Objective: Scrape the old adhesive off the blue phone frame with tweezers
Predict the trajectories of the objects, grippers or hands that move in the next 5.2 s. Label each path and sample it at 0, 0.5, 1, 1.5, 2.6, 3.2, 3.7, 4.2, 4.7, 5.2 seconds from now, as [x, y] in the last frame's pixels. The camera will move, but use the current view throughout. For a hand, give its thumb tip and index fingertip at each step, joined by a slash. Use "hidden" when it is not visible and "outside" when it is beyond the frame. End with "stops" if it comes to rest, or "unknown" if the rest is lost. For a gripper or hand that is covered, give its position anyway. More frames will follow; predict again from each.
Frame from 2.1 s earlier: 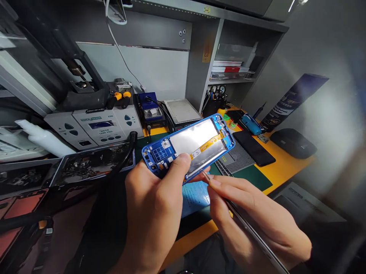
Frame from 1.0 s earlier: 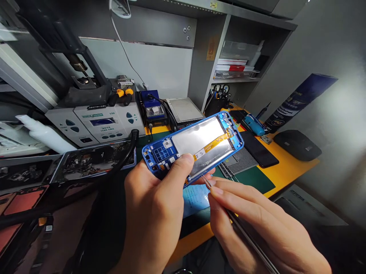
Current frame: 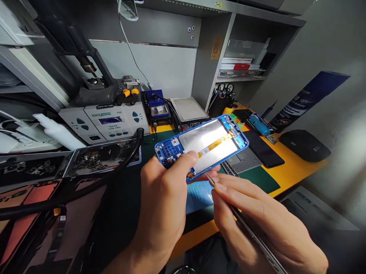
metal tweezers: [245, 225] [233, 223] [222, 225] [215, 226] [224, 223] [240, 218] [231, 221] [227, 220] [224, 221] [231, 220]
left hand: [200, 146]/[199, 149] [200, 153]/[202, 153] [198, 154]/[202, 156] [198, 156]/[200, 159] [196, 151]/[198, 158] [197, 152]/[198, 155] [197, 153]/[199, 160] [196, 152]/[199, 159] [195, 154]/[198, 155] [196, 153]/[197, 157]
right hand: [219, 196]/[213, 192] [211, 198]/[204, 190] [193, 220]/[195, 205] [200, 201]/[193, 206] [208, 195]/[199, 194] [219, 187]/[212, 185] [212, 193]/[204, 194] [208, 193]/[200, 195] [204, 194]/[201, 195] [209, 193]/[206, 190]

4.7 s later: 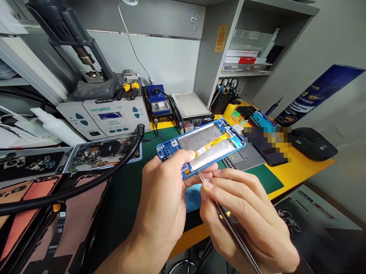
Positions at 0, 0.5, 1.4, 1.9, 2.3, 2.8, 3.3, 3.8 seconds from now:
blue phone frame: [201, 148] [202, 147] [205, 147] [206, 147] [211, 148] [204, 165] [202, 162] [209, 167]
metal tweezers: [229, 223] [236, 221] [243, 221] [249, 221] [326, 224] [208, 176] [212, 184] [222, 190]
left hand: [197, 151]/[201, 152] [199, 150]/[199, 155] [200, 150]/[198, 152] [201, 150]/[201, 151] [205, 151]/[207, 150] [214, 160]/[213, 160] [215, 163]/[214, 162] [208, 153]/[210, 156]
right hand: [207, 193]/[204, 194] [212, 192]/[209, 189] [218, 189]/[213, 187] [222, 187]/[217, 184] [290, 183]/[264, 180] [202, 188]/[211, 156] [208, 177]/[209, 159] [220, 181]/[222, 167]

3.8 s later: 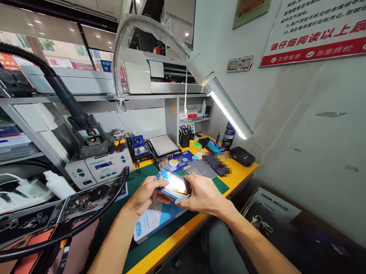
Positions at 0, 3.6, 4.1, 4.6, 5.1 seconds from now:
blue phone frame: [173, 185] hidden [156, 181] [156, 179] [160, 177]
metal tweezers: [183, 199] hidden hidden hidden [209, 182]

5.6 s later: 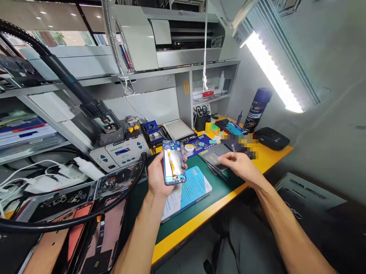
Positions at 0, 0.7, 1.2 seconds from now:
blue phone frame: [173, 162] [177, 168] [131, 254]
metal tweezers: [233, 151] [212, 156] [210, 168]
left hand: [166, 149]/[176, 148] [176, 150]/[186, 149] [138, 232]/[142, 212]
right hand: [217, 161]/[216, 158] [213, 159]/[214, 155] [205, 167]/[209, 162]

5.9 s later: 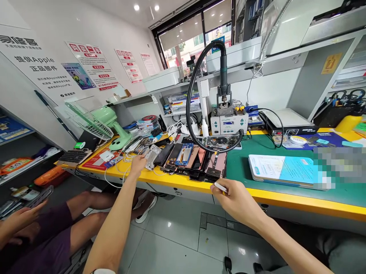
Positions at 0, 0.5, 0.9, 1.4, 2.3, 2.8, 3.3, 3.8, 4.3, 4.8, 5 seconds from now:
metal tweezers: [220, 186] [228, 189] [238, 181] [258, 188] [342, 204] [344, 204] [341, 196] [331, 186] [352, 184] outside outside
silver phone frame: [152, 156] [152, 157] [153, 158] [227, 191] [289, 182] [290, 182] [294, 174] [295, 168] [302, 160] [297, 163] [291, 161]
right hand: [209, 191]/[212, 188] [215, 191]/[218, 191] [215, 183]/[215, 187] [234, 185]/[233, 192] [303, 183]/[299, 191] [302, 183]/[302, 191] [303, 178]/[297, 176] [297, 171]/[294, 171] [292, 167]/[288, 168] [343, 169]/[342, 188] outside

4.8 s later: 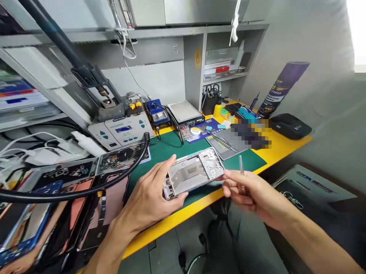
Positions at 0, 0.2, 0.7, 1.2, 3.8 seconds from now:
metal tweezers: [242, 172] [260, 152] [246, 133] [232, 139] [223, 132]
silver phone frame: [193, 174] [189, 171] [186, 171] [190, 169] [183, 166]
left hand: [179, 188]/[176, 155] [175, 184]/[171, 153] [173, 181]/[173, 158] [171, 181]/[175, 161] [172, 177]/[170, 157]
right hand: [222, 169]/[226, 188] [247, 141]/[235, 153] [249, 113]/[236, 136] [220, 146]/[216, 141] [215, 141]/[214, 137]

